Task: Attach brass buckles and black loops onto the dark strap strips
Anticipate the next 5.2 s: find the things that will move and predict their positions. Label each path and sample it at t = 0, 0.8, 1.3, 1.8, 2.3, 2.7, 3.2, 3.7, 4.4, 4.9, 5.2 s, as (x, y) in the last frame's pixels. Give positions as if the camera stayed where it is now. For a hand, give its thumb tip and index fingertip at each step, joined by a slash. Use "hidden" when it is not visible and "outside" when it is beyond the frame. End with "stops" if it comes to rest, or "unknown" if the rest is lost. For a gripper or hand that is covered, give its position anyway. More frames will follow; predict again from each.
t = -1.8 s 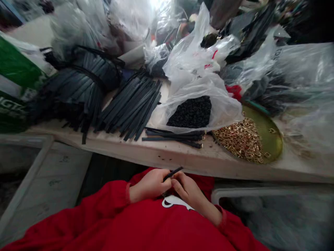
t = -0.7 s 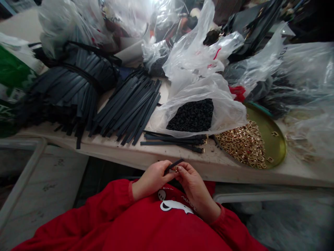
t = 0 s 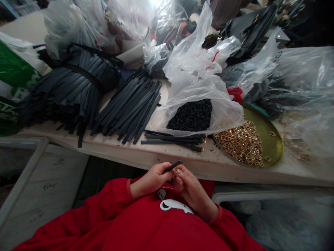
dark strap strip: (170, 168) (171, 169) (171, 169) (172, 170) (169, 168) (169, 170) (168, 173) (170, 178) (169, 178) (171, 188) (169, 192)
brass buckle: (176, 172) (177, 171) (177, 171) (177, 173) (177, 174) (178, 175) (174, 175) hidden hidden (176, 191) (176, 197)
left hand: (176, 172)/(175, 175) (177, 172)/(177, 175) (178, 173)/(179, 175) (179, 174)/(177, 177) (177, 175)/(173, 177) (177, 176)/(172, 176) (174, 181)/(174, 178) (172, 186)/(176, 186) (172, 186)/(174, 184) (178, 201)/(179, 193) (177, 201)/(175, 196)
right hand: (177, 170)/(174, 171) (179, 170)/(178, 170) (179, 169)/(177, 171) (178, 169)/(179, 176) (179, 171)/(178, 175) (178, 173)/(178, 176) (176, 174)/(174, 177) (175, 182)/(171, 180) (174, 184)/(169, 180) (178, 190)/(174, 190) (178, 197)/(175, 199)

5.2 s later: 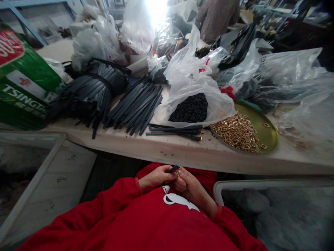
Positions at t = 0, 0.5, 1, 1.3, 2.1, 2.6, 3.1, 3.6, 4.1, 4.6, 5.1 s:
dark strap strip: (172, 170) (170, 175) (169, 175) (168, 168) (166, 168) (167, 168) (162, 165) (163, 168) (162, 164) (165, 167) (167, 167)
brass buckle: (177, 172) (177, 179) (177, 183) (174, 175) hidden hidden (168, 171) (168, 170) (167, 168) (168, 167) hidden
left hand: (178, 175)/(177, 175) (178, 184)/(177, 177) (176, 183)/(173, 180) (174, 174)/(172, 175) (166, 172)/(164, 173) (165, 173)/(166, 176) (165, 168)/(166, 171) (165, 171)/(165, 173) (166, 168)/(167, 170) (167, 168)/(167, 170) (166, 169)/(165, 172)
right hand: (179, 171)/(177, 174) (176, 177)/(175, 180) (175, 181)/(180, 194) (174, 175)/(176, 184) (170, 171)/(172, 177) (170, 171)/(172, 178) (169, 169)/(170, 177) (166, 169)/(165, 170) (167, 169)/(164, 167) (168, 171)/(164, 164) (164, 173)/(163, 176)

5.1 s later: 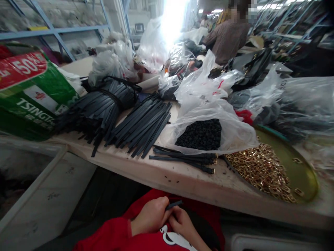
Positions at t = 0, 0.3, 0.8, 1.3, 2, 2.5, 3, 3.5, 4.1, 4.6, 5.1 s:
dark strap strip: (171, 206) (166, 202) (174, 206) (168, 199) (166, 201) (166, 201) (164, 198) stops
left hand: (170, 209)/(168, 211) (171, 208)/(169, 211) (180, 211)/(175, 214) (174, 206)/(174, 208) (171, 211)/(174, 205) (173, 210)/(174, 209) (173, 206)/(172, 208) (174, 204)/(172, 205) stops
right hand: (167, 214)/(166, 217) (167, 220)/(165, 225) (170, 215)/(168, 217) (171, 214)/(169, 206) (172, 218)/(168, 212) (172, 217)/(169, 211) (171, 211)/(171, 217) (172, 210)/(173, 216) (173, 209)/(174, 215) stops

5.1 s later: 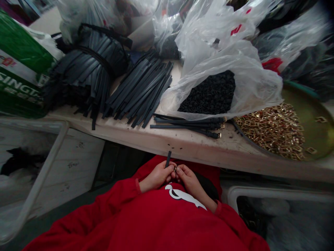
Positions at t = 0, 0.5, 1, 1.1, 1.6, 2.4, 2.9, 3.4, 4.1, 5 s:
dark strap strip: (168, 161) (170, 164) (173, 167) (173, 168) (170, 163) (171, 165) (173, 168) (176, 160) (180, 160) (187, 155)
brass buckle: (175, 169) (175, 171) (175, 171) (176, 171) (174, 173) (175, 172) (176, 174) (181, 161) (183, 159) (185, 159)
left hand: (176, 166)/(175, 166) (174, 167)/(176, 167) (175, 170)/(176, 171) (174, 171)/(175, 172) (176, 169)/(172, 173) (177, 169)/(174, 172) (175, 171)/(174, 174) (174, 159)/(173, 168) (177, 159)/(177, 164) (187, 159)/(183, 162)
right hand: (176, 169)/(177, 174) (178, 170)/(178, 173) (175, 174)/(173, 162) (174, 174)/(172, 163) (173, 175)/(174, 161) (173, 177)/(174, 160) (174, 177)/(175, 162) (182, 161)/(182, 158) (184, 156)/(183, 154) (192, 150)/(188, 158)

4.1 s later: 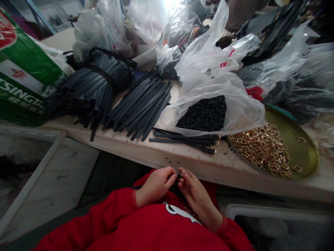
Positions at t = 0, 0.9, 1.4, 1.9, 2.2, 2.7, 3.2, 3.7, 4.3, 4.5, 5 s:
dark strap strip: (178, 176) (185, 171) (186, 171) (186, 169) (187, 172) (188, 151) (182, 140) (184, 136) (180, 145) (180, 147) (177, 150)
small black loop: hidden hidden hidden hidden hidden hidden hidden (204, 122) (188, 146) (187, 150) (183, 155)
left hand: (176, 175)/(175, 180) (185, 175)/(181, 179) (185, 175)/(179, 177) (182, 175)/(178, 179) (181, 177)/(177, 181) (185, 155)/(187, 156) (182, 144)/(181, 148) (184, 138)/(184, 143) (185, 147)/(185, 150) (184, 149)/(184, 153) (182, 155)/(183, 158)
right hand: (182, 172)/(181, 169) (190, 166)/(186, 174) (188, 170)/(190, 179) (184, 170)/(184, 175) (182, 174)/(183, 176) (198, 144)/(194, 151) (199, 124)/(198, 123) (205, 119)/(203, 125) (191, 144)/(189, 149) (188, 147)/(188, 153) (184, 158)/(185, 158)

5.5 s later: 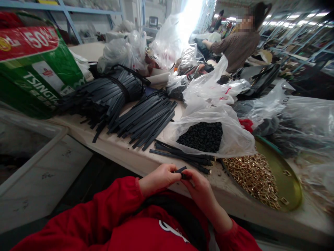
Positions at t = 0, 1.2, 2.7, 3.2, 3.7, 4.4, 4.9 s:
dark strap strip: (180, 171) (179, 179) (174, 194) (174, 198) (167, 198) (162, 198) (165, 195)
small black loop: (184, 176) (184, 180) (177, 195) (176, 198) (174, 198) (181, 198) (175, 195)
left hand: (182, 177)/(182, 180) (175, 181)/(178, 171) (174, 199)/(175, 196) (177, 201)/(175, 199) (170, 204)/(176, 193) (153, 200)/(166, 184) (158, 192)/(160, 192)
right hand: (183, 179)/(181, 175) (186, 178)/(180, 177) (179, 193)/(178, 193) (178, 198)/(181, 200) (177, 193)/(179, 198) (184, 195)/(186, 199) (177, 195)/(177, 193)

